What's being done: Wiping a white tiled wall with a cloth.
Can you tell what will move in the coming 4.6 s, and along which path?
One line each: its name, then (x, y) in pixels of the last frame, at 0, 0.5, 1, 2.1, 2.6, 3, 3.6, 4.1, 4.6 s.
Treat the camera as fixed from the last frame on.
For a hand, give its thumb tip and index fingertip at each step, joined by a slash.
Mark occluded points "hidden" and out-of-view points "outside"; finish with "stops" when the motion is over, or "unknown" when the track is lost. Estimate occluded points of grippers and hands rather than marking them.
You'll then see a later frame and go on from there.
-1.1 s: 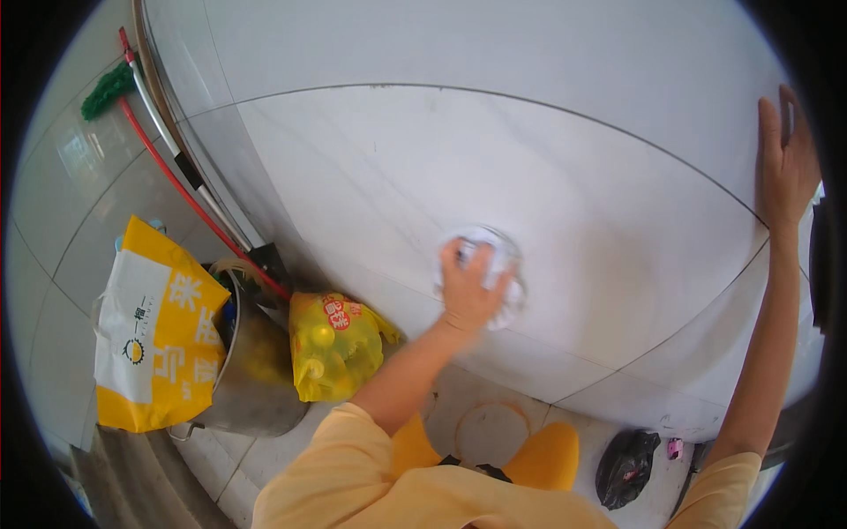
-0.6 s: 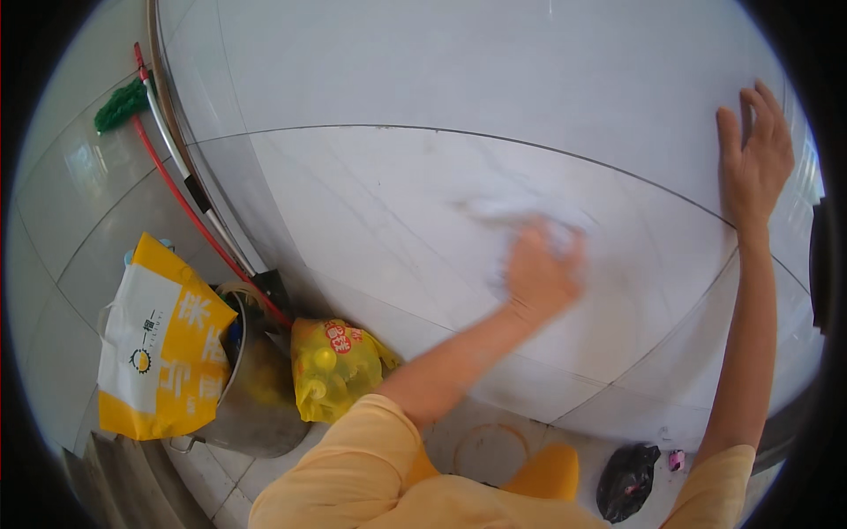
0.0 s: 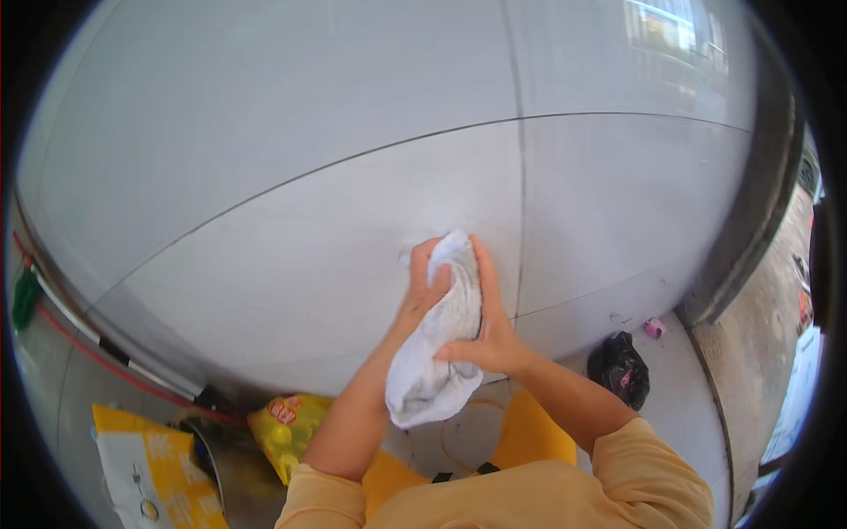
white cleaning cloth: (439, 331) (581, 164) (599, 164) (581, 239) (654, 262) (640, 266) (500, 305) (703, 416) (729, 455)
left hand: (432, 259)/(436, 235) (342, 216)/(313, 185) (335, 224)/(313, 191) (443, 170)/(440, 126) (443, 171)/(444, 125) (447, 163)/(450, 121) (456, 190)/(440, 138) (434, 254)/(447, 183) (587, 422)/(573, 414)
right hand: (444, 343)/(464, 245) (542, 181)/(595, 148) (582, 176)/(615, 152) (573, 243)/(610, 225) (645, 256)/(668, 272) (625, 260)/(654, 273) (523, 301)/(511, 310) (706, 387)/(695, 385) (731, 432)/(718, 438)

